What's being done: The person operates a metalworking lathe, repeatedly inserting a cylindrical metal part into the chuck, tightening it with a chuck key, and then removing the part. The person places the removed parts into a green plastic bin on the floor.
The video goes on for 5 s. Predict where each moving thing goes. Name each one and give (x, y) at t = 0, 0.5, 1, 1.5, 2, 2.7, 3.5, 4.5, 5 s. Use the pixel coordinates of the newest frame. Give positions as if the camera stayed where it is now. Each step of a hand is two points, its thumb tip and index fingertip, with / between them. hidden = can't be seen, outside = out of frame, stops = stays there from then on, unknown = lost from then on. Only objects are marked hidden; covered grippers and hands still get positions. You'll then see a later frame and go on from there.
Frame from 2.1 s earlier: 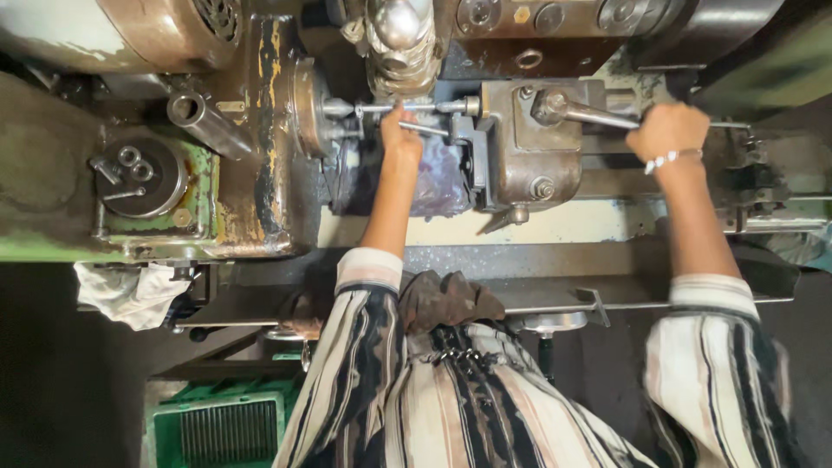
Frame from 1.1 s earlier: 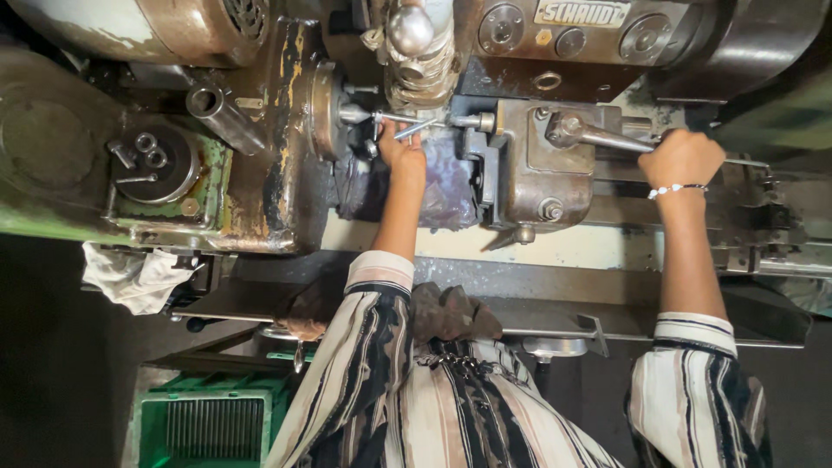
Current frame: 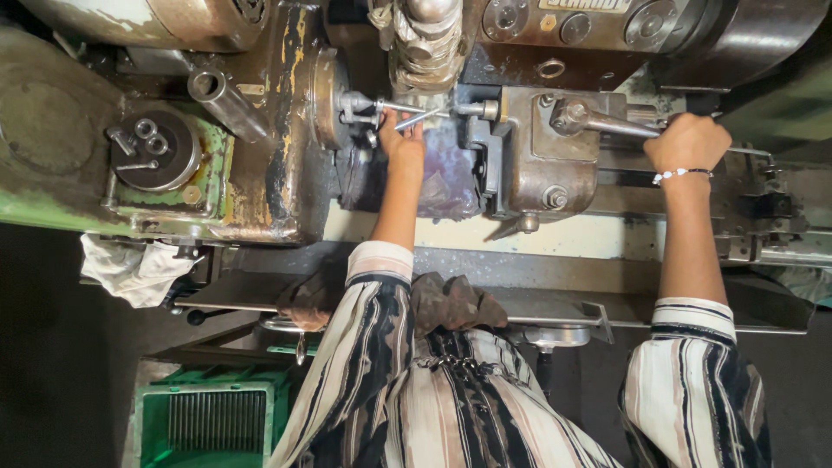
steel shaft: (419, 118) (412, 115) (407, 123) (404, 150) (400, 293) (398, 370) (337, 430) (390, 447) (347, 425)
metal lathe dog collar with screw: (370, 137) (371, 138) (366, 138) (361, 138) (383, 253) (356, 338) (309, 394) (370, 452) (328, 410)
flat steel snap gauge: (598, 321) (598, 321) (598, 321) (592, 314) (433, 346) (423, 396) (418, 399) (450, 440) (403, 430)
left hand: (387, 110)/(385, 111) (383, 112)/(381, 108) (374, 118)/(377, 110) (381, 116)/(375, 119) (372, 262)/(401, 254) (401, 365)/(392, 346) (303, 400)/(336, 398) (376, 456)/(397, 431) (315, 424)/(359, 398)
right hand: (656, 144)/(671, 143) (640, 160)/(655, 159) (658, 142)/(679, 136) (589, 301)/(601, 312) (462, 338)/(452, 325) (427, 374)/(423, 362) (439, 382)/(426, 377) (444, 428)/(445, 428) (395, 431)/(394, 427)

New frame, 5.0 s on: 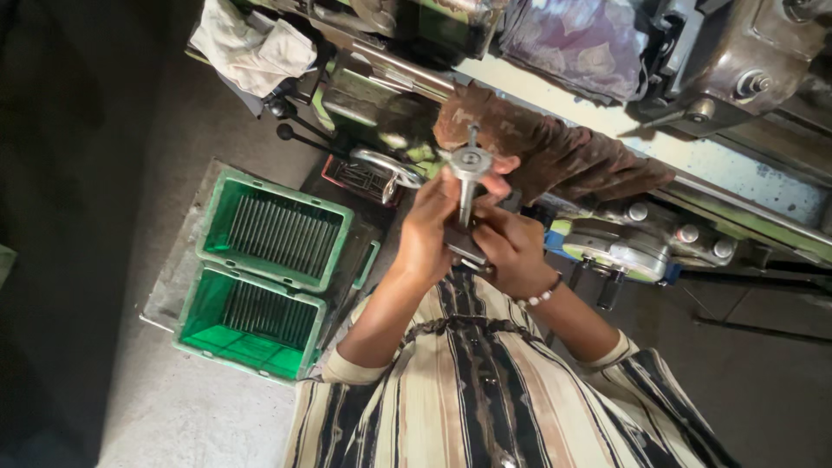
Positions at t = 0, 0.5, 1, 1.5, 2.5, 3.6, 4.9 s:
steel shaft: (467, 195) (457, 191) (299, 222) (334, 257) (325, 276) hidden hidden
metal lathe dog collar with screw: (471, 161) (458, 181) (299, 216) (335, 253) (379, 293) (478, 289) (500, 264)
flat steel snap gauge: (469, 251) (490, 258) (773, 199) (768, 256) stops
left hand: (439, 175)/(486, 176) (454, 198)/(462, 196) (312, 208)/(314, 231) (359, 250)/(340, 264) (387, 274)/(373, 286) (318, 267)/(316, 260) (375, 260)/(376, 246)
right hand: (468, 245)/(481, 236) (501, 248)/(501, 237) (754, 210)/(757, 213) (621, 198)/(633, 196) (409, 263)/(412, 283) (489, 286)/(494, 285) (517, 276)/(523, 276)

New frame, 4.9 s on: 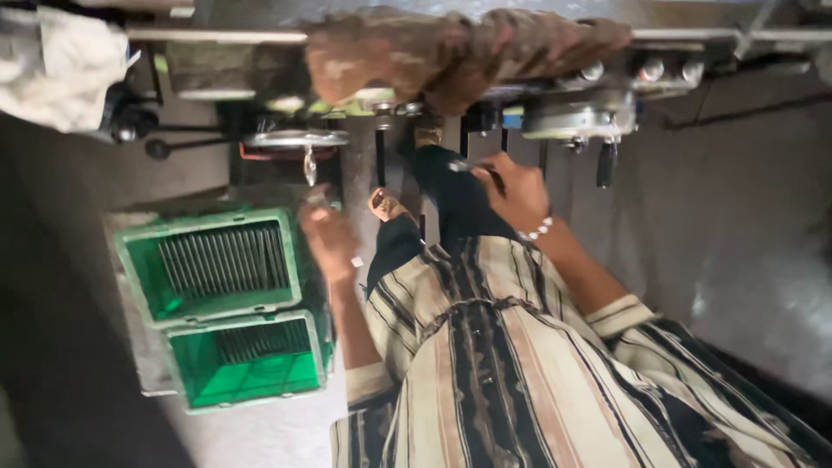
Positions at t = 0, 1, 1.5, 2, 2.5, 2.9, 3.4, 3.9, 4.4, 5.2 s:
steel shaft: (339, 234) (496, 204) (426, 217) (368, 227) (485, 123) (531, 79) (561, 69) (552, 61) (571, 4) outside
metal lathe dog collar with screw: (460, 166) (488, 201) (418, 208) (357, 214) (473, 70) (511, 1) outside outside outside outside
small steel wrench: hidden hidden hidden hidden (565, 69) (598, 10) (628, 15) (628, 11) (624, 9) hidden
left hand: (333, 220)/(328, 203) (497, 217)/(480, 191) (456, 220)/(446, 197) (332, 211)/(349, 210) (441, 68)/(471, 74) outside/(517, 11) outside/(562, 0) outside/(556, 9) (593, 8)/(555, 12) outside
right hand: (482, 172)/(489, 168) (508, 199)/(498, 209) (501, 176)/(500, 182) (614, 75)/(604, 78) (555, 87)/(560, 73) (608, 21)/outside (624, 41)/(657, 16) (626, 40)/(661, 8) (611, 49)/(659, 14) outside

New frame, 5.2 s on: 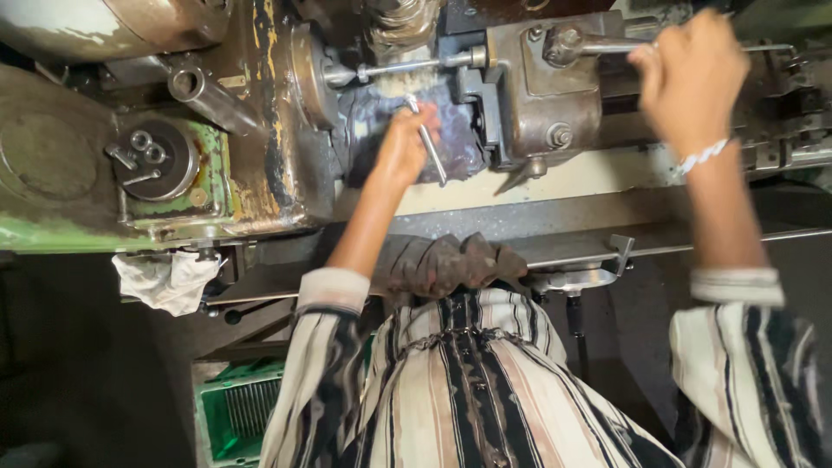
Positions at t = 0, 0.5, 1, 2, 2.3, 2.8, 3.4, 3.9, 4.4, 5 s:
steel tailstock lever with black knob: (616, 47) (615, 72) (627, 53) (626, 36) hidden hidden hidden hidden hidden hidden
steel shaft: (400, 66) (413, 95) (404, 74) (389, 136) (400, 300) outside outside outside outside outside
steel shaft: (428, 143) (413, 119) (394, 74) (396, 62) hidden hidden hidden hidden hidden hidden
metal lathe dog collar with screw: (412, 103) (380, 85) (364, 75) (357, 69) hidden hidden hidden hidden hidden hidden
metal lathe dog collar with screw: (363, 73) (362, 84) (361, 91) (350, 113) (361, 265) outside outside outside outside (358, 459)
flat steel snap gauge: (621, 252) (621, 252) (621, 252) (621, 252) (621, 252) (649, 282) (424, 447) (433, 431) (421, 447) (447, 439)
left hand: (426, 112)/(423, 110) (386, 63)/(388, 62) (370, 72)/(365, 74) (364, 111)/(358, 108) (350, 244)/(361, 228) (350, 367)/(374, 357) (367, 401)/(397, 395) (394, 425)/(391, 398) (340, 426)/(368, 421) (361, 433)/(372, 427)
right hand: (631, 89)/(650, 85) (655, 98)/(674, 93) (673, 64)/(681, 60) (688, 249)/(669, 258) (597, 273)/(590, 278) (646, 297)/(656, 292) (450, 438)/(428, 434) (434, 416)/(432, 414) (452, 422)/(432, 419) (468, 404)/(455, 407)

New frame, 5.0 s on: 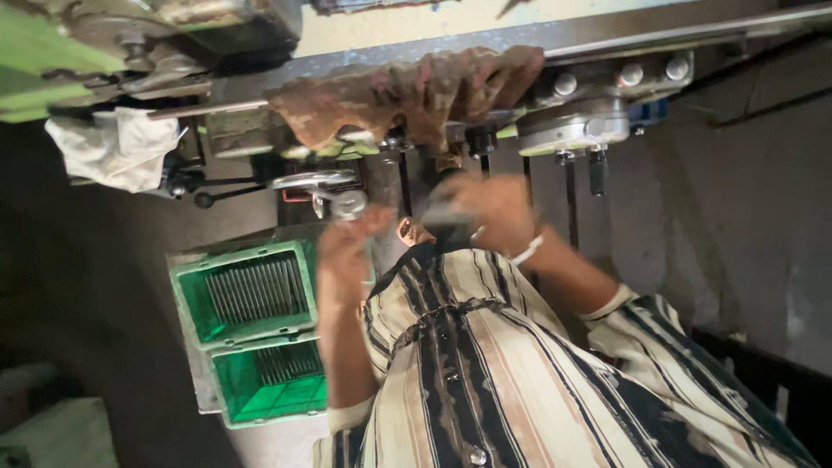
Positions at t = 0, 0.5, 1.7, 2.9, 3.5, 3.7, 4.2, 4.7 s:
steel shaft: (348, 211) (271, 259) (296, 307) (327, 268) (316, 263) (275, 284) hidden hidden
metal lathe dog collar with screw: (348, 203) (269, 252) (264, 300) (306, 256) (317, 262) (327, 278) (293, 249) (412, 212)
flat steel snap gauge: (449, 218) hidden (696, 37) stops
left hand: (340, 232)/(352, 229) (292, 243)/(278, 246) (269, 283)/(278, 290) (318, 233)/(324, 241) (328, 237)/(322, 259) (322, 254)/(317, 273) (314, 253)/(327, 254) (273, 275)/(266, 266)
right hand: (468, 194)/(453, 195) (685, 36)/(684, 45) (626, 91)/(636, 47) (566, 121)/(570, 102) (348, 213)/(352, 229) (342, 227)/(358, 243) (310, 243)/(312, 232) (419, 211)/(419, 205)

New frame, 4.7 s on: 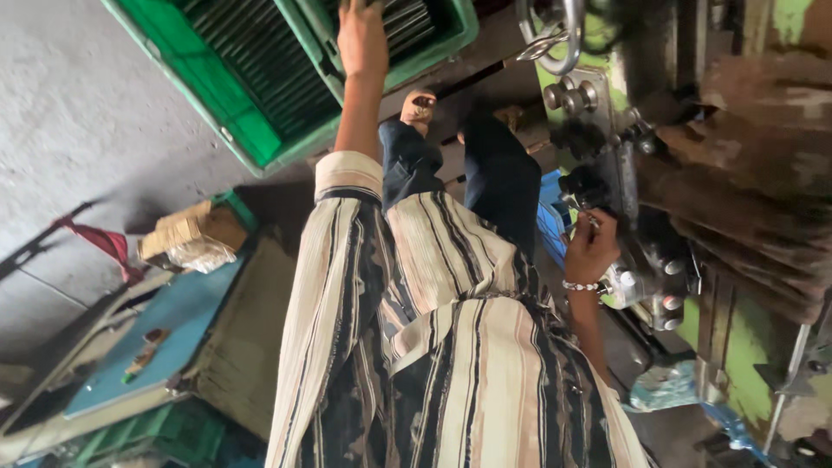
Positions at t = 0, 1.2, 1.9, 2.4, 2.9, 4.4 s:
steel shaft: hidden hidden (600, 162) (650, 187) (710, 193) outside
metal lathe dog collar with screw: (576, 203) (552, 200) (629, 138) (678, 182) hidden outside
left hand: (374, 17)/outside (294, 85)/(298, 68) (613, 151)/(627, 133) (672, 171)/(670, 179) (663, 307)/(688, 278) outside
right hand: (584, 212)/(590, 210) (566, 209)/(573, 206) (658, 179)/(666, 177) (664, 226)/(695, 234) (612, 249)/(597, 272) outside

